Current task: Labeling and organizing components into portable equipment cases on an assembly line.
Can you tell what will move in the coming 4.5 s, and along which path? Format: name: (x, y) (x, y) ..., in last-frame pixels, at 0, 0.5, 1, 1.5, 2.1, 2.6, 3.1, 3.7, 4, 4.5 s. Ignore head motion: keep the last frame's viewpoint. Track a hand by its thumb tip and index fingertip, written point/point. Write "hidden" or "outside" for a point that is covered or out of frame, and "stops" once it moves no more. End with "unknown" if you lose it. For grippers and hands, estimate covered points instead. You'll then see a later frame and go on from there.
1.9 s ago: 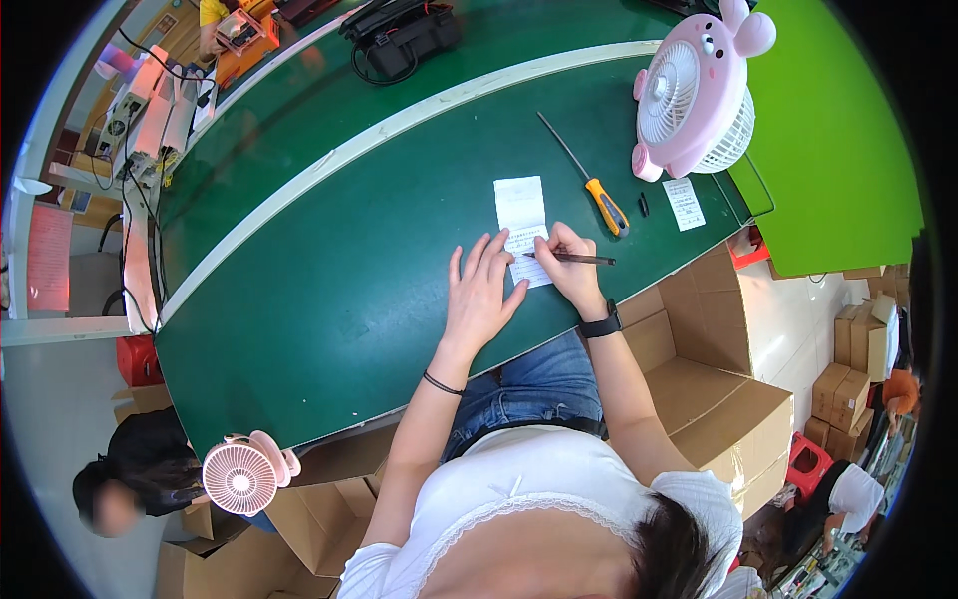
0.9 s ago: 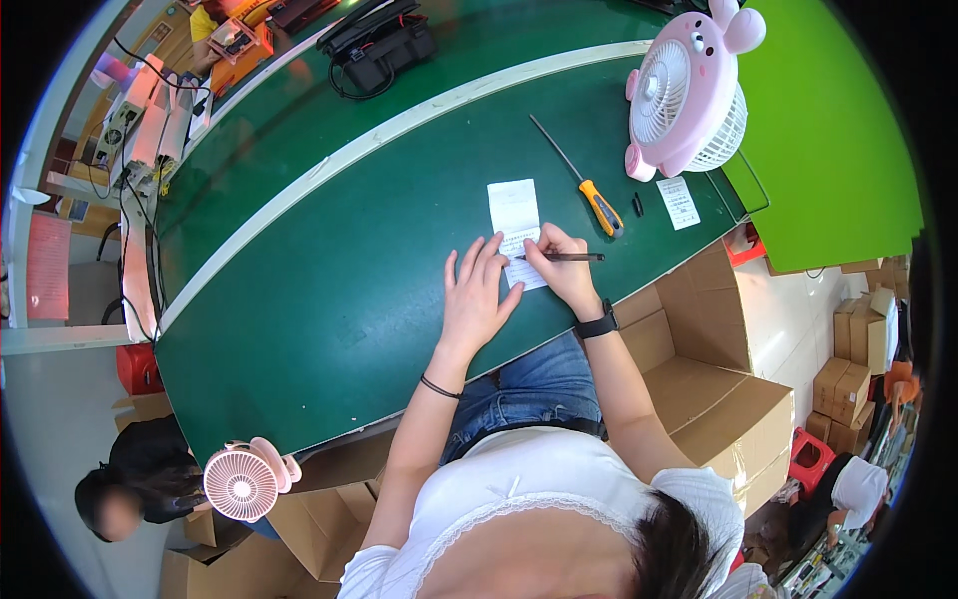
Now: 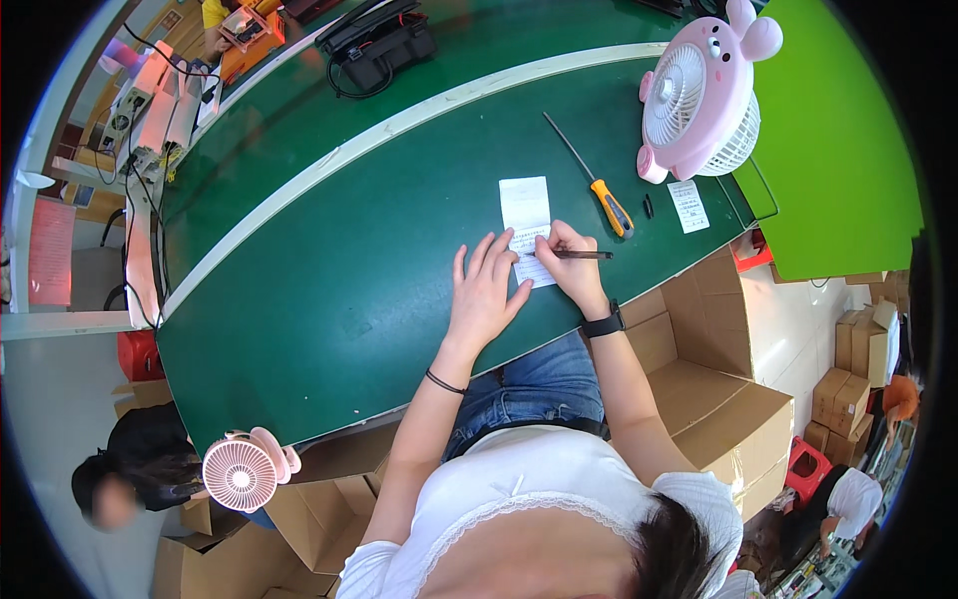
black pen: (573, 255) (576, 253) (576, 254) (577, 254) (578, 252) (597, 261) (581, 217) (589, 202) stops
black equipment case with solar panel lid: (379, 45) (379, 45) (379, 45) (379, 45) (379, 45) (379, 45) (379, 45) (379, 45) (379, 45) (259, 60)
right hand: (535, 238)/(552, 248) (538, 238)/(553, 248) (540, 237)/(554, 248) (541, 237)/(555, 248) (541, 235)/(559, 249) (555, 228)/(571, 238) (598, 198)/(588, 181) (585, 232)/(577, 224) stops

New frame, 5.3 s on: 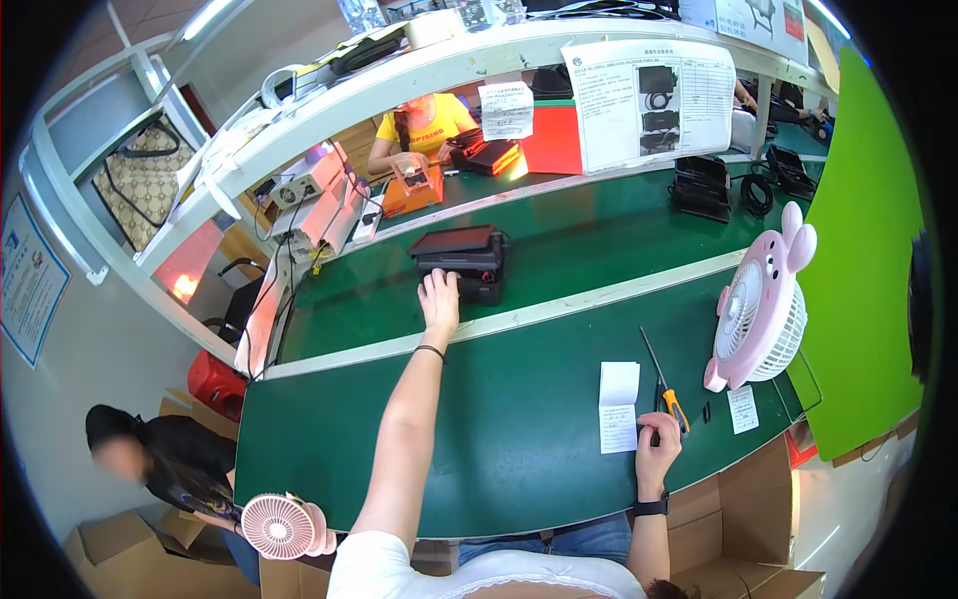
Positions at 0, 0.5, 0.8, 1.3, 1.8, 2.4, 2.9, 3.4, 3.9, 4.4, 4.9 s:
black equipment case with solar panel lid: (461, 265) (458, 339) (473, 413) (512, 465) (500, 457) (499, 454) (501, 453) (500, 452) (488, 452) stops
coiled black cable: hidden hidden hidden hidden (509, 475) (398, 438) (368, 448) stops
left hand: (456, 292)/(455, 278) (460, 370)/(455, 344) (480, 457)/(478, 434) (492, 515)/(506, 496) (489, 467)/(477, 434) (386, 455)/(359, 437) (478, 535)/(444, 484) (496, 489)/(491, 458) (524, 497)/(493, 492) (527, 496)/(493, 478) (487, 512)/(484, 485)
right hand: (650, 425)/(645, 423) (655, 424)/(649, 423) (618, 435)/(614, 422) (561, 480)/(579, 430) (544, 484)/(580, 413) (550, 474)/(574, 416) (555, 472)/(574, 416) (554, 471)/(573, 417) (548, 406)/(559, 371) (544, 422)/(530, 403) (548, 424)/(534, 416)

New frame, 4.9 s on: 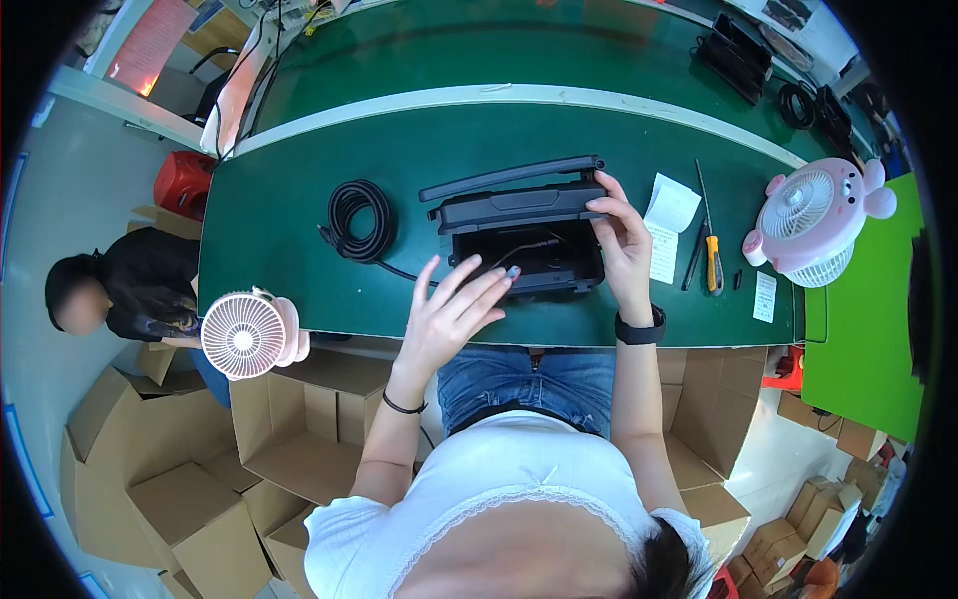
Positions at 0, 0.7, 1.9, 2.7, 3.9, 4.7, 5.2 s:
left hand: (500, 316)/(504, 281) (503, 287)/(470, 275) (469, 276)/(450, 275) (454, 255)/(432, 245) (451, 241)/(420, 201) (503, 271)/(518, 269) (523, 236)/(526, 176)
right hand: (593, 221)/(585, 205) (581, 218)/(580, 200) (547, 294)/(572, 247) (549, 292)/(570, 243) (558, 233)/(573, 209) (558, 228)/(580, 186) (556, 229)/(577, 185)

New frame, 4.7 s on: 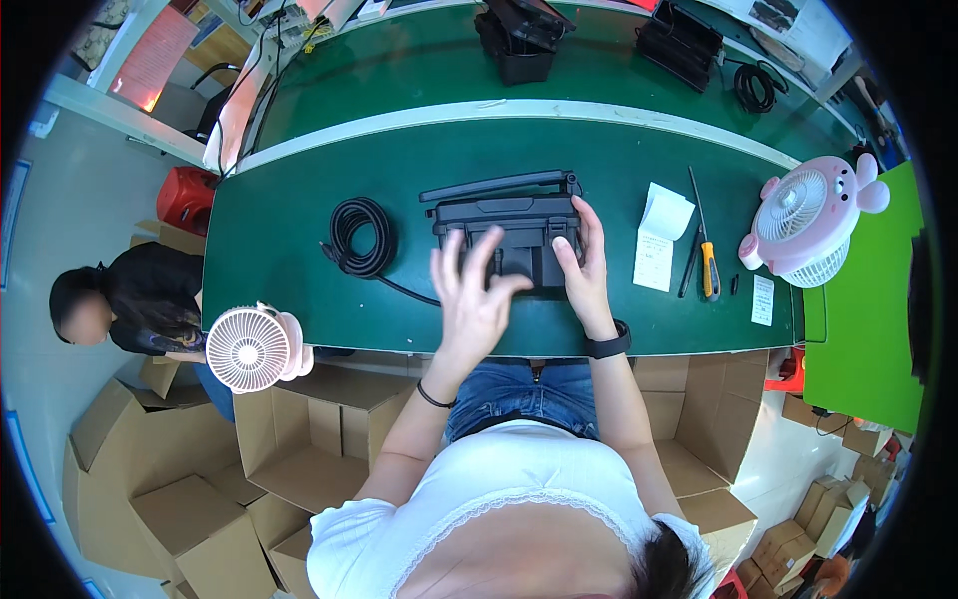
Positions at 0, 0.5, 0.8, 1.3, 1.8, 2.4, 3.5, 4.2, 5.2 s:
orange-handled screwdriver: (707, 241) (707, 241) (707, 241) (707, 241) (707, 241) (714, 242) (552, 271) (552, 268) (547, 286)
black equipment case with solar panel lid: (504, 235) (516, 234) (508, 228) (495, 262) (501, 266) (452, 224) hidden (437, 207) (437, 206)
left hand: (501, 283)/(517, 281) (520, 249)/(521, 189) (515, 249)/(500, 196) (510, 307)/(502, 299) (485, 318)/(435, 281) (432, 266)/(363, 233) unknown
right hand: (554, 239)/(575, 197) (553, 240)/(572, 197) (622, 242)/(627, 215) (587, 233)/(584, 211) (575, 234)/(578, 215) (711, 262)/(724, 251) (567, 288)/(569, 274) (565, 283)/(568, 265) (558, 302)/(559, 279)

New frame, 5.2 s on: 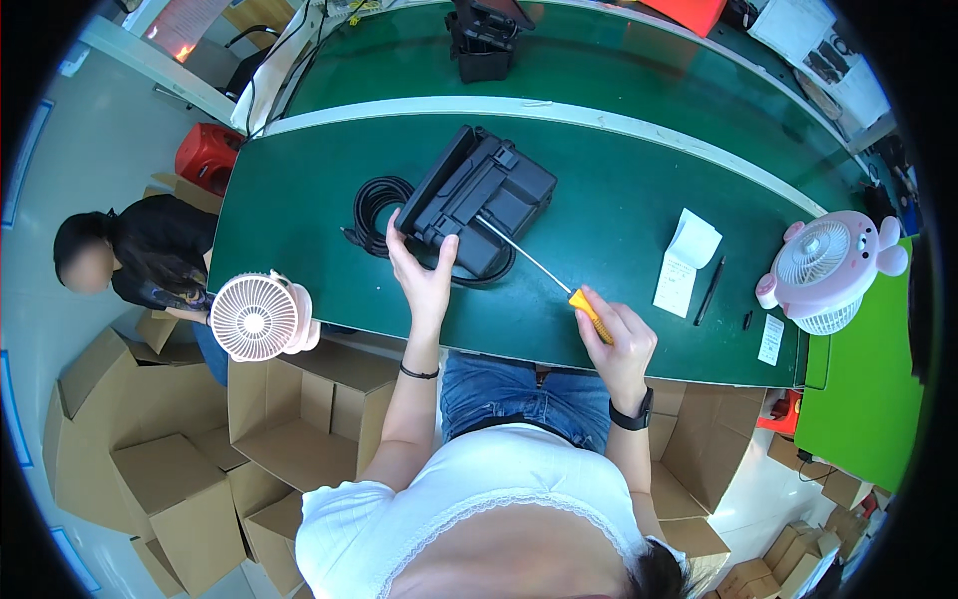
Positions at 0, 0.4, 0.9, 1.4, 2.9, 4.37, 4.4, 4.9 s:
orange-handled screwdriver: (573, 295) (570, 294) (647, 274) (614, 271) (637, 262) (686, 251) (687, 252) (693, 265)
black equipment case with solar panel lid: (479, 199) (478, 196) (421, 191) (293, 155) (184, 332) stops
coiled black cable: (382, 213) (382, 213) (357, 209) (252, 214) (187, 296) stops
black equipment case with solar panel lid: (485, 39) (485, 39) (485, 39) (485, 39) (506, 139) (582, 261) (582, 260) (562, 270)
coiled black cable: hidden hidden hidden hidden (471, 130) (449, 227) (429, 224) (423, 238)
left hand: (455, 238)/(393, 210) (474, 249)/(392, 217) (428, 225)/(365, 208) (279, 179)/(257, 182) (461, 190)/(460, 175) (409, 231)/(387, 206) (403, 233)/(378, 208) (487, 294)/(478, 258)
right hand: (580, 312)/(586, 289) (578, 313)/(582, 291) (647, 294)/(660, 275) (615, 288)/(622, 272) (630, 280)/(635, 264) (635, 257)/(662, 248) (635, 257)/(663, 249) (624, 277)/(667, 265)

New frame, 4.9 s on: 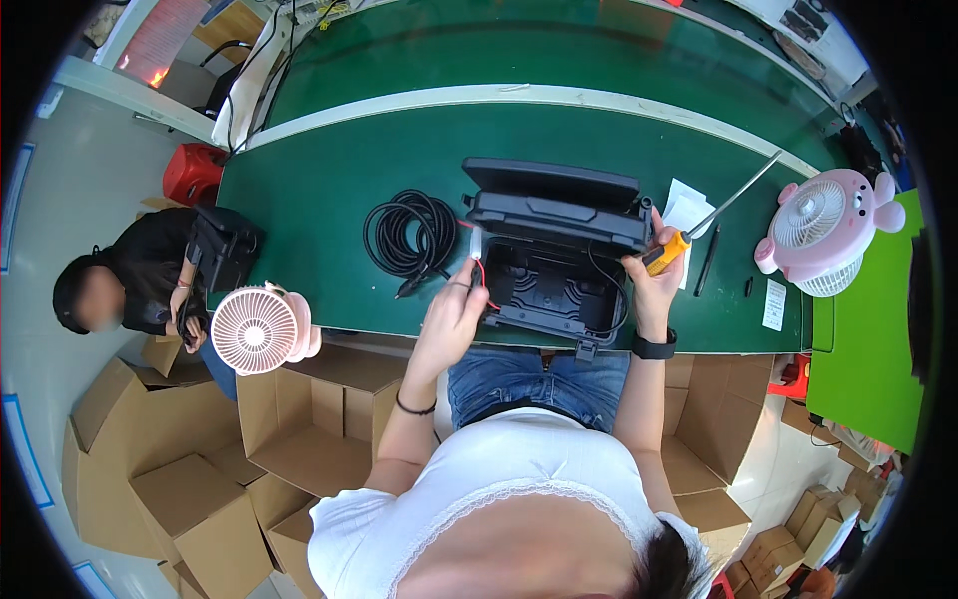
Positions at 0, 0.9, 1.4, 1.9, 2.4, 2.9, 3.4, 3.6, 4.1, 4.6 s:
orange-handled screwdriver: (687, 237) (685, 239) (684, 239) (682, 241) (677, 239) (676, 237) (680, 237) (677, 232) (657, 218) (650, 207)
black equipment case with solar panel lid: (551, 255) (554, 252) (558, 247) (553, 249) (556, 253) (554, 255) (555, 256) (557, 259) (541, 233) (536, 231)
left hand: (481, 285)/(469, 249) (561, 295)/(553, 266) (601, 349)/(602, 321) (598, 318)/(608, 306) (558, 348)/(563, 304) (582, 347)/(586, 283) (586, 312)/(574, 295) (570, 332)/(573, 301) (556, 295)/(537, 258) (536, 288)/(507, 248)
right hand: (618, 254)/(661, 239) (617, 256)/(658, 244) (617, 255)/(656, 244) (617, 257)/(654, 246) (616, 258)/(651, 245) (615, 257)/(648, 240) (616, 276)/(653, 237) (625, 277)/(654, 231) (621, 235)/(634, 224) (615, 219)/(628, 216)

